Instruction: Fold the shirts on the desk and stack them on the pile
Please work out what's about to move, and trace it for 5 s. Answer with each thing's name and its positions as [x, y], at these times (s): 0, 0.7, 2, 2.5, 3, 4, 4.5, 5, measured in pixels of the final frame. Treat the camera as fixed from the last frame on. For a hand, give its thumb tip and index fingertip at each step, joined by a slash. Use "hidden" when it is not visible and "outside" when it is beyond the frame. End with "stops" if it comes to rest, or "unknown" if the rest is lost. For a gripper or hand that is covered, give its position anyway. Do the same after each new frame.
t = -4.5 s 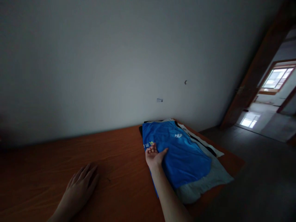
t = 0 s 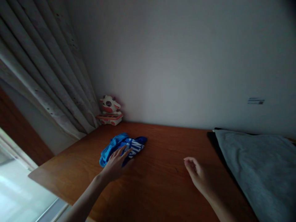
blue shirt with white lettering: [123, 149] [100, 143] stops
grey shirt: [261, 173] [261, 173] [282, 187] [237, 182] [179, 157] [186, 160] [188, 168] [131, 124]
left hand: [129, 160]/[131, 149] [139, 152]/[140, 148] [169, 162]/[168, 160] [184, 176]/[183, 178] [141, 138]/[133, 133] [147, 141]/[144, 137] [177, 174]/[177, 159] [113, 127]/[105, 123]
right hand: [186, 161]/[184, 161] [207, 153]/[202, 155] [183, 162]/[188, 182] [167, 194]/[191, 211] [222, 151]/[215, 162] [229, 153]/[215, 151] [217, 161]/[207, 159] [204, 157]/[204, 158]

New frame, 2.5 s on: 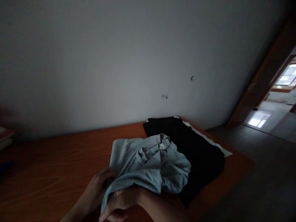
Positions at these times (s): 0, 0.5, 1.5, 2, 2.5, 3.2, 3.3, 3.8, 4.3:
grey shirt: [148, 163] [97, 170] [115, 164] [119, 171] outside outside stops
black shirt with small white logo: [197, 157] [197, 157] [197, 157] [197, 157] [197, 157] [197, 157] [197, 157] [197, 157] [186, 151]
left hand: [118, 182]/[118, 184] [46, 167]/[25, 165] [56, 167]/[52, 162] [112, 183]/[110, 167] outside [92, 172]/[95, 168] [101, 169]/[103, 167] [106, 173]/[108, 173] [108, 173]/[107, 172]
right hand: outside/[120, 219] [144, 140]/[142, 151] [149, 139]/[143, 141] [142, 150]/[138, 151] [136, 150]/[139, 150] [165, 142]/[153, 146] [168, 143]/[156, 146] [153, 143]/[154, 138] [158, 140]/[155, 139]

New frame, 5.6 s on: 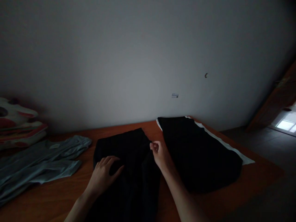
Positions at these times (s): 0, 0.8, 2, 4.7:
black shirt with small white logo: [129, 173] [122, 177] [118, 165] outside
left hand: [122, 167]/[120, 161] [117, 158]/[121, 165] [89, 154]/[65, 151] unknown
right hand: [150, 143]/[150, 147] [129, 164]/[127, 170] [142, 154]/[152, 143] [173, 140]/[165, 139]

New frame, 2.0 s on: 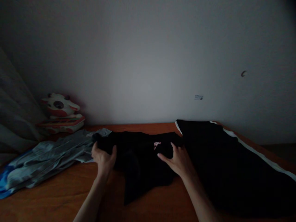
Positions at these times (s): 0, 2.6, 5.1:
black shirt with small white logo: [139, 159] [44, 158] [44, 158]
dark shirt with pale print: [231, 170] [231, 170] [143, 145]
right hand: [162, 154]/[171, 144] [196, 145]/[186, 143] [187, 140]/[177, 137]

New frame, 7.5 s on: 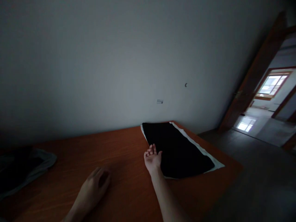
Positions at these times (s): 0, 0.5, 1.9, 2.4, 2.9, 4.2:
black shirt with white trim: [178, 151] [164, 158] [127, 167] [100, 173] [111, 170] [105, 177]
left hand: [111, 175]/[111, 176] [107, 167]/[105, 167] [111, 179]/[106, 161] unknown
right hand: [164, 147]/[154, 146] [131, 150]/[125, 167] [124, 160]/[123, 160] [143, 145]/[141, 145] [130, 163]/[131, 161] [98, 205]/[106, 166]

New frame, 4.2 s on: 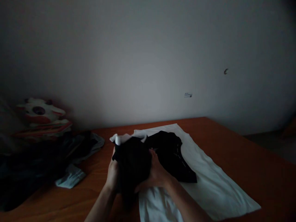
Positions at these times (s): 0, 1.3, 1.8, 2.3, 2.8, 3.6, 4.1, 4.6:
black shirt with white trim: [139, 160] [145, 145] [101, 138] [34, 160] stops
white shirt: [201, 179] [201, 179] [201, 179] [201, 179] [201, 179] [157, 168] [147, 176] [113, 181]
right hand: [136, 180]/[140, 151] [146, 158]/[146, 152] [153, 153]/[154, 150] [151, 155]/[151, 154] [167, 151]/[170, 151] [173, 148]/[174, 148] [138, 170]/[137, 169] [139, 173]/[143, 149]

